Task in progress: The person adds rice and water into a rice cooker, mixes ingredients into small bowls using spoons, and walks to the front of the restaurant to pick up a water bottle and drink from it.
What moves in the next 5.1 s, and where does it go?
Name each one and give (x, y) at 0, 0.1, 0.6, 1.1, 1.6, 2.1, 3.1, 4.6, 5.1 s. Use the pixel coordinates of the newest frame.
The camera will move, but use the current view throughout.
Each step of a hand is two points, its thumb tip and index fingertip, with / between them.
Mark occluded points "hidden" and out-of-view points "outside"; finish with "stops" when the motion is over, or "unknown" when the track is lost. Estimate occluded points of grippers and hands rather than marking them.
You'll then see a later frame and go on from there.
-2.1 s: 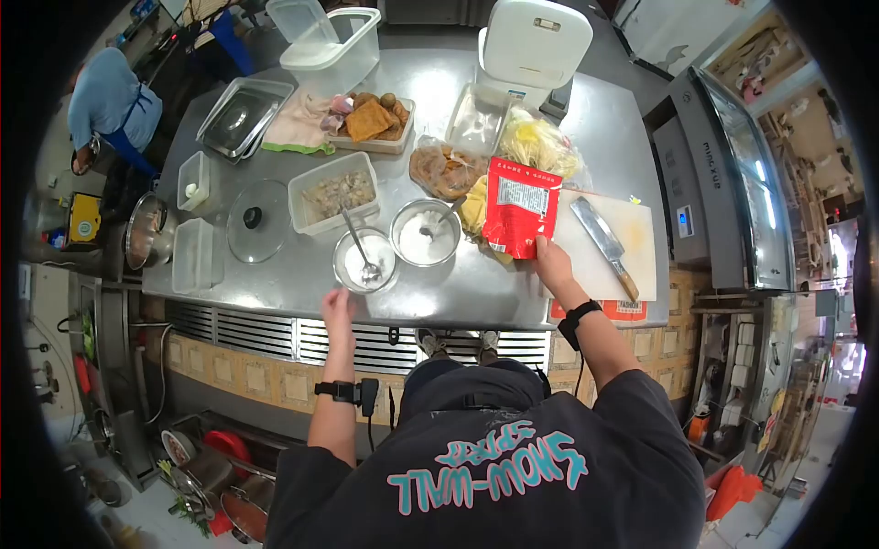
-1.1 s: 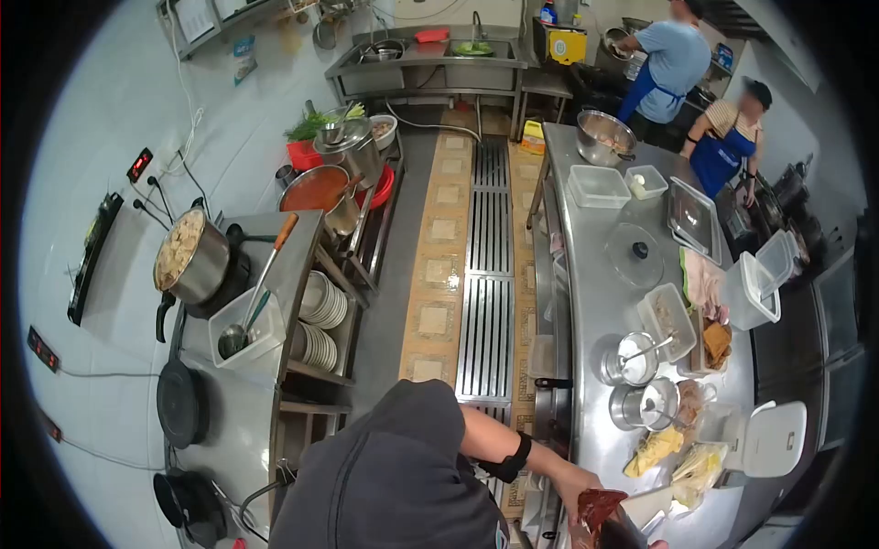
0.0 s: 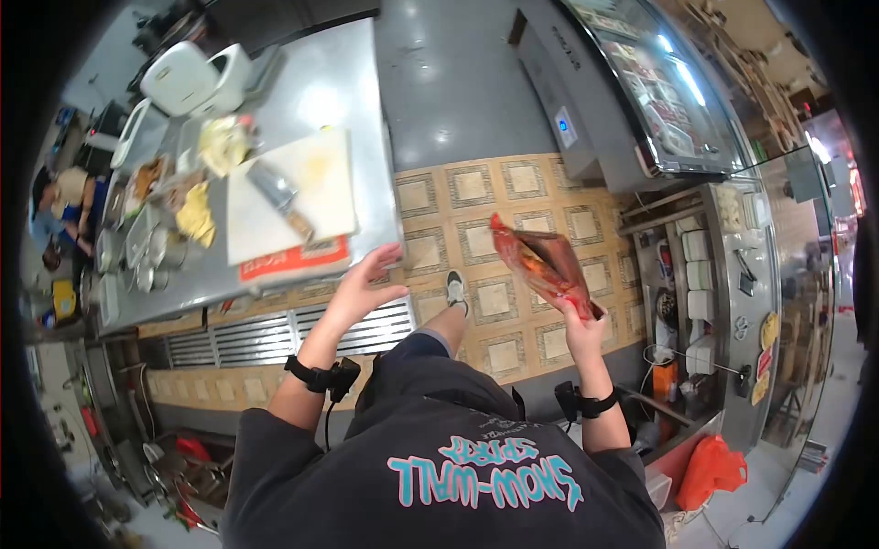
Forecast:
red seasoning pouch: (545, 268) (560, 240) (593, 91) (527, 10) outside outside outside outside outside
left hand: (410, 294)/(401, 242) (457, 251)/(450, 195) (570, 80)/(570, 76) (432, 30)/(419, 33) outside outside outside outside outside
right hand: (559, 301)/(562, 288) (577, 267)/(581, 248) (613, 111)/(613, 113) (535, 3)/(540, 7) outside outside outside outside outside

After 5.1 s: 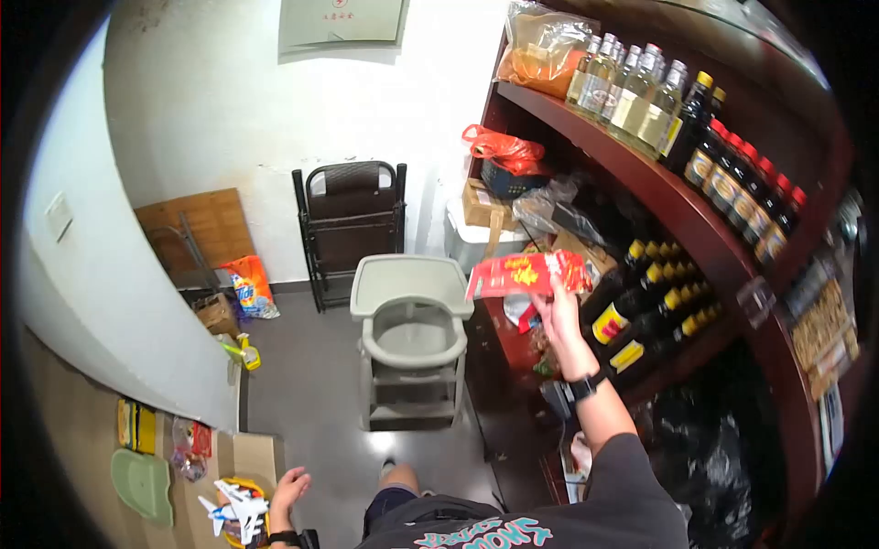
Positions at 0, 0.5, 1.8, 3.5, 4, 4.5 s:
red seasoning pouch: (529, 274) (526, 129) hidden hidden hidden hidden
left hand: (306, 477)/(302, 469) (286, 350)/(286, 349) outside unknown
right hand: (555, 278)/(550, 270) (495, 133)/(493, 134) outside unknown

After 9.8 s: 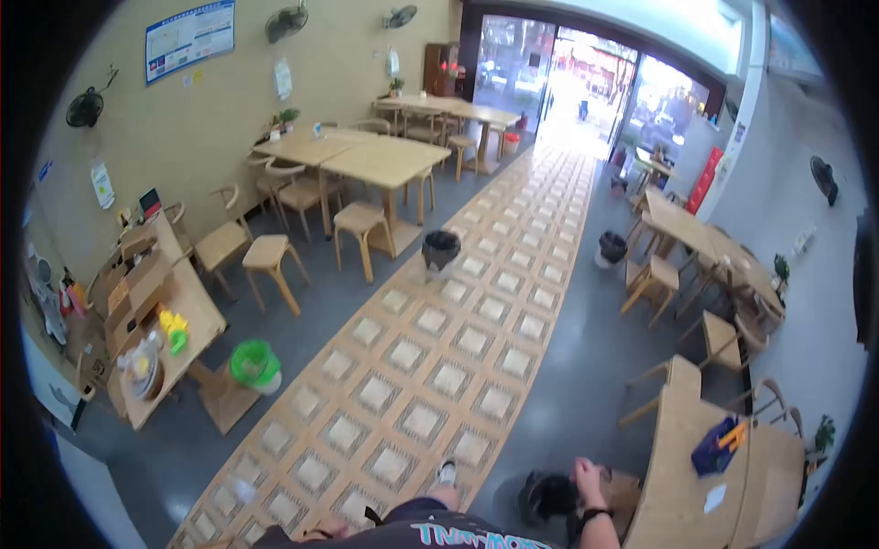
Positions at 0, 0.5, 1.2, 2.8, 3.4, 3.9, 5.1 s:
left hand: (352, 514)/(353, 518) (481, 291)/(479, 294) (513, 210)/(510, 213) (576, 133)/(575, 135) (586, 133)/(585, 134) (616, 134)/(615, 136) (649, 157)/(644, 153)
right hand: (576, 467)/(572, 467) (590, 368)/(589, 376) (598, 223)/(599, 228) (610, 159)/(611, 160) (617, 142)/(616, 144) (631, 139)/(631, 140) (654, 173)/(654, 174)

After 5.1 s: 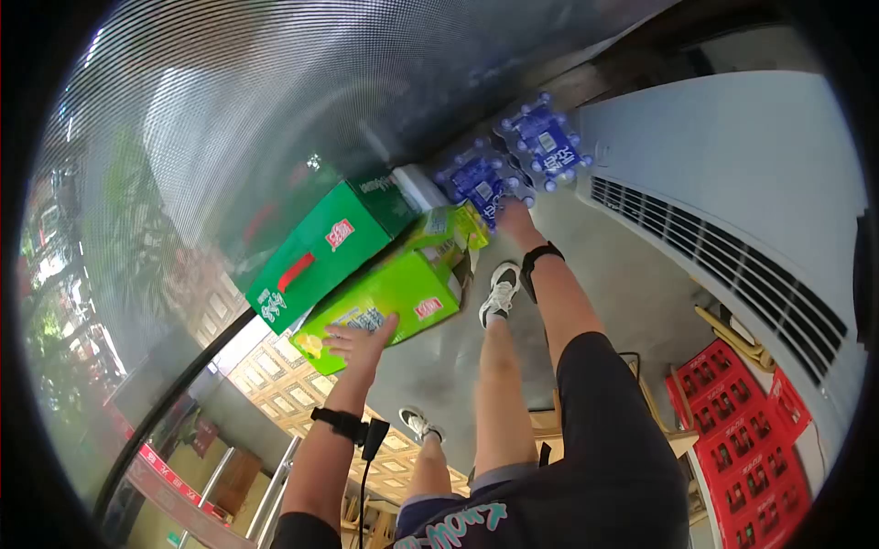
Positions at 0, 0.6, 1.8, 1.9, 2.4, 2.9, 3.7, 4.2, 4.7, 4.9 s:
clear water bottle with purple label: hidden hidden (516, 190) (515, 189) outside outside outside outside outside outside
left hand: (391, 314)/(327, 330) (393, 322)/(325, 332) (393, 311)/(326, 329) (395, 305)/(325, 325) outside/(354, 539) outside outside outside outside outside
right hand: (497, 213)/(499, 209) (515, 187)/(522, 180) (494, 204)/(506, 196) (505, 221)/(519, 215) outside outside outside outside outside outside

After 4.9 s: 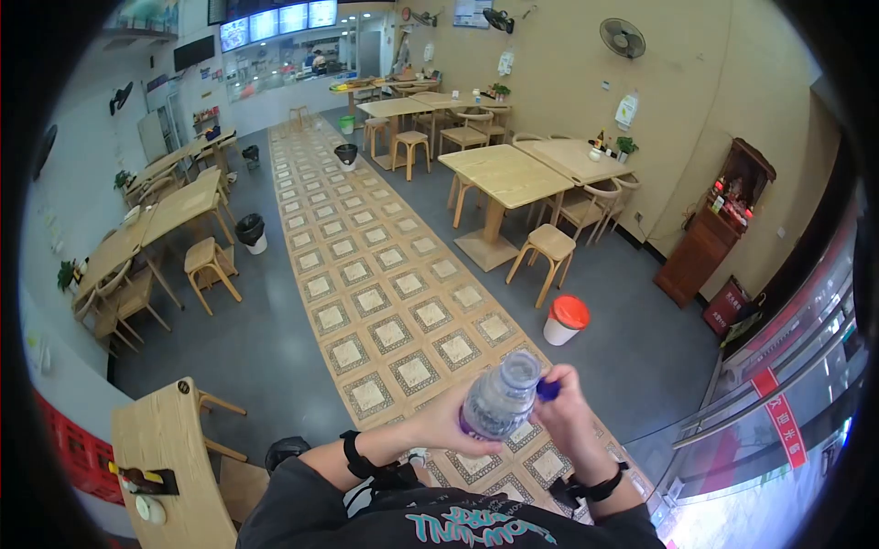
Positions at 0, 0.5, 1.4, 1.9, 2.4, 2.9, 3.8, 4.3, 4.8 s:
clear water bottle with purple label: (497, 402) (559, 283) (668, 244) (697, 234) (709, 240) (712, 237) (702, 228) (696, 224) (685, 213)
small purple bottle cap: (548, 390) (610, 335) (696, 235) (728, 225) (741, 233) (744, 230) (735, 218) (730, 213) (720, 202)
left hand: (497, 454)/(511, 389) (526, 281)/(555, 229) (461, 286)/(462, 292) (485, 283)/(486, 287) (495, 285)/(495, 289) (495, 284)/(495, 286) (483, 283)/(481, 287) (478, 286)/(477, 289) (472, 282)/(472, 285)
right hand: (542, 406)/(551, 373) (524, 296)/(561, 258) (661, 237)/(681, 219) (696, 227)/(714, 211) (710, 233)/(727, 218) (713, 230)/(732, 216) (703, 221)/(721, 203) (699, 217)/(715, 198) (691, 208)/(705, 187)

